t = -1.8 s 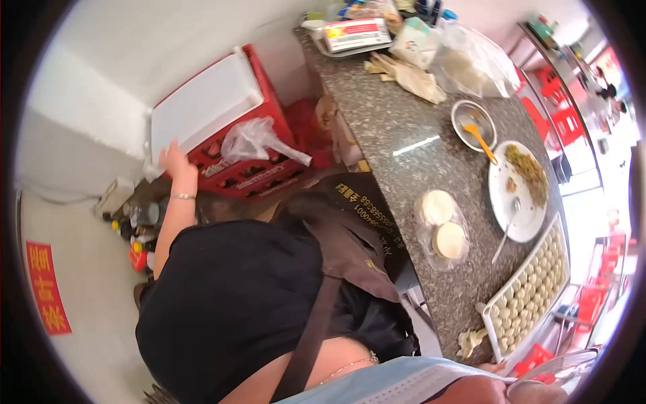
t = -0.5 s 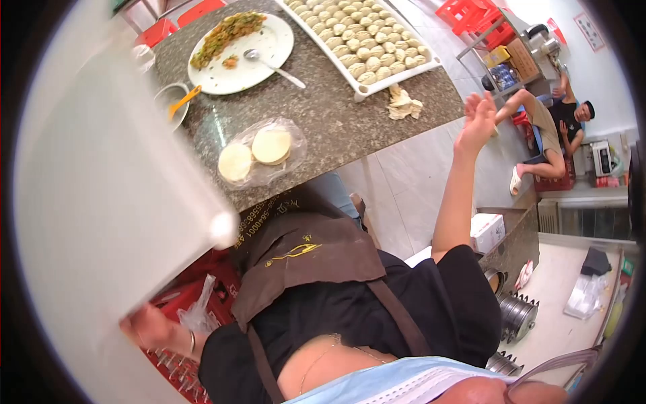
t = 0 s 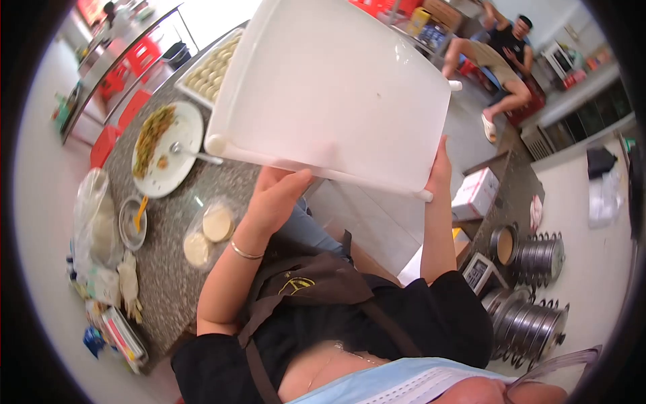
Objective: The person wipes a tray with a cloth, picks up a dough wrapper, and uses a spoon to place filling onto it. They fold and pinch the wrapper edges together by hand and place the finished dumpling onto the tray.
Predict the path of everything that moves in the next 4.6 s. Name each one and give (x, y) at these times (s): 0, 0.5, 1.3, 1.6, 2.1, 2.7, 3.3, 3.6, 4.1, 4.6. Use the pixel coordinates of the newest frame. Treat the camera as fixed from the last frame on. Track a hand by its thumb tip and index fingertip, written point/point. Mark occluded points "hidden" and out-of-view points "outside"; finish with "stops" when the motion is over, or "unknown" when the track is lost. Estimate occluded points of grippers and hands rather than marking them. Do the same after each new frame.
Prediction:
empty white plastic tray: (333, 96) (312, 68) (329, 41) (400, 80) (388, 105) (379, 95) (274, 46) (282, 33) (280, 36) (236, 66)
crumpled yellowish cloth: (314, 134) (314, 134) (351, 126) (355, 105) (443, 56) (450, 90) (299, 123) (319, 133) stops
left hand: (293, 166)/(296, 134) (205, 57)/(228, 57) (254, 55)/(272, 49) (331, 94)/(347, 93) (320, 114)/(337, 119) (305, 113)/(327, 121) (160, 83)/(184, 68) (181, 74)/(186, 65) (276, 110)/(286, 80) (168, 179)/(137, 154)
right hand: (441, 134)/(419, 126) (421, 107)/(405, 101) (354, 143)/(353, 128) (371, 128)/(371, 104) (437, 70)/(442, 58) (443, 99)/(449, 88) (308, 132)/(305, 117) (371, 90)/(365, 80) (328, 75)/(315, 57) (287, 71)/(277, 61)

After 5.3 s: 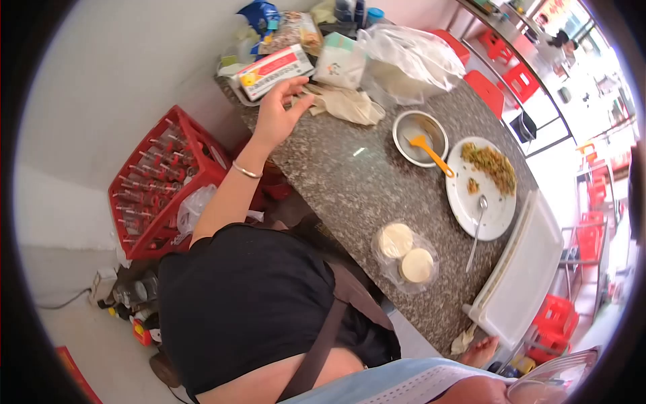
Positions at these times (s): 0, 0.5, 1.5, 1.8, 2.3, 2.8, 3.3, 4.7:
white tissue: hidden hidden (492, 285) (533, 325) (530, 276) (552, 259) (558, 241) (517, 318)
white and green tissue pack: (340, 61) (349, 54) (324, 90) stops
left hand: (313, 98)/(308, 81) (354, 65)/(348, 55) (491, 285)/(501, 292) (490, 295)/(508, 293) (468, 313)/(503, 307) unknown
right hand: (501, 338)/(492, 340) (497, 342)/(493, 337) (509, 287)/(505, 262) (532, 333)/(536, 327) (521, 285)/(534, 277) (548, 258)/(548, 254) (551, 240)/(552, 234) (511, 319)/(507, 319)

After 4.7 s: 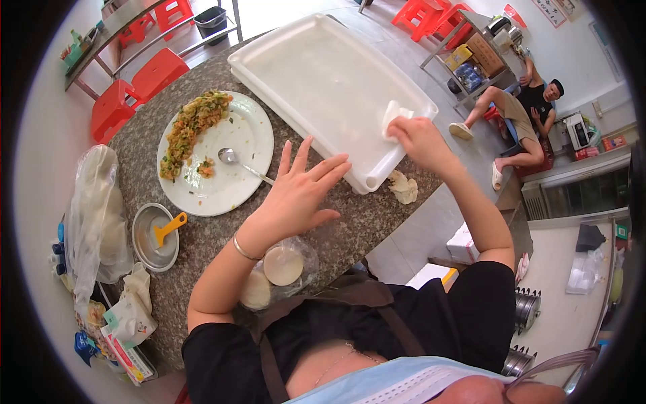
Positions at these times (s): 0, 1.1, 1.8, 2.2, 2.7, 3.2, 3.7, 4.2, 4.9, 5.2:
white tissue: (395, 118) (319, 20) (328, 101) (287, 34) (302, 103) (410, 106) (331, 95) (326, 41) (324, 33) (396, 91)
right hand: (392, 131)/(391, 132) (318, 32)/(308, 25) (333, 116)/(328, 113) (279, 40)/(286, 40) (302, 111)/(304, 111) (411, 109)/(409, 109) (344, 105)/(332, 102) (326, 47)/(318, 43) (331, 36)/(329, 35) (400, 88)/(401, 89)

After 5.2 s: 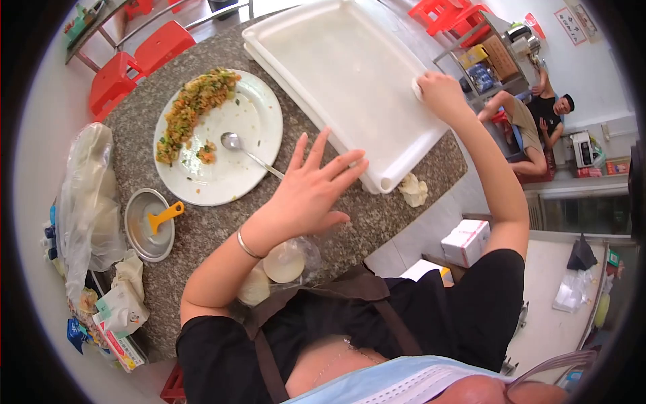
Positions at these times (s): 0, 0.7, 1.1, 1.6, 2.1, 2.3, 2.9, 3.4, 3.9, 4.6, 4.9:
white tissue: (417, 88) (374, 167) (274, 74) (310, 1) (399, 34) (449, 97) (402, 208) (406, 246) (369, 275) (419, 185) (415, 186)
right hand: (422, 86)/(422, 86) (380, 166)/(374, 160) (283, 76)/(284, 68) outside (403, 37)/(403, 35) (451, 100)/(449, 95) (408, 208)/(399, 195) (400, 248)/(398, 240) (373, 270)/(368, 270) (419, 197)/(414, 182) (457, 201)/(448, 187)

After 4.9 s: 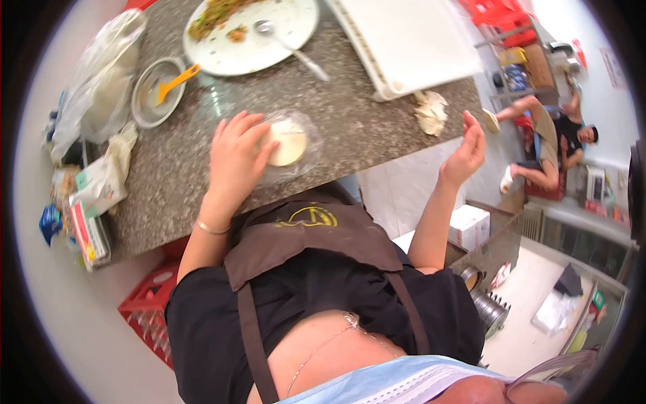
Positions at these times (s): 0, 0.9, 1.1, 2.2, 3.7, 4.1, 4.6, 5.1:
round dough wrapper: hidden (219, 113) (208, 110) (213, 89) (205, 80) (212, 81) (205, 78) (200, 75)
metal spoon: (291, 48) (285, 27) (239, 15) (247, 80) (275, 37) stops
left hand: (271, 142)/(267, 125) (201, 110)/(214, 98) (188, 109)/(204, 95) (192, 86)/(210, 76) (203, 91)/(196, 78) (205, 92)/(201, 81) (199, 84)/(197, 73) (197, 92)/(187, 88)
right hand: (474, 128)/(466, 114) (280, 44)/(277, 25) (240, 29)/(234, 21) (264, 86)/(247, 73) (212, 76)/(214, 72) (218, 77)/(220, 73) (151, 94)/(145, 88) (200, 54)/(204, 50)

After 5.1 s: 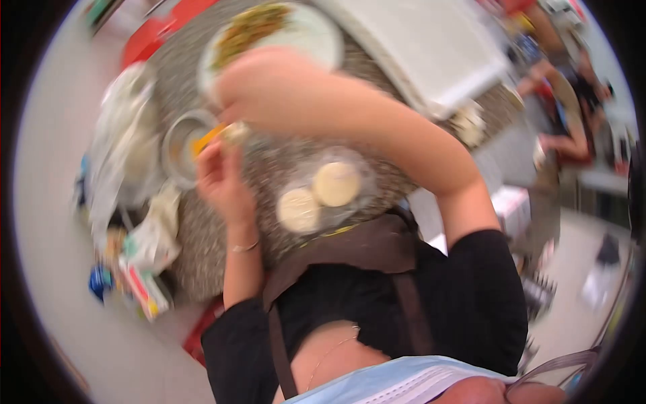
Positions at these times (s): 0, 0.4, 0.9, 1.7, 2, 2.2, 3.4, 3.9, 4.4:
round dough wrapper: (235, 132) (244, 138) (255, 137) (258, 141) (264, 138) (263, 140) (267, 142) (264, 146) (259, 150)
left hand: (237, 151)/(225, 148) (243, 153)/(235, 145) (253, 153)/(245, 141) (255, 151)/(248, 140) (257, 150)/(252, 140) (258, 150)/(252, 140) (256, 149)/(253, 141) (254, 148)/(249, 137) (250, 149)/(250, 141)
right hand: (236, 123)/(238, 115) (251, 133)/(248, 128) (260, 130)/(261, 126) (259, 136)/(260, 131) (263, 129)/(265, 124) (261, 134)/(262, 130) (264, 133)/(265, 131) (260, 136)/(261, 132) (257, 142)/(260, 137)

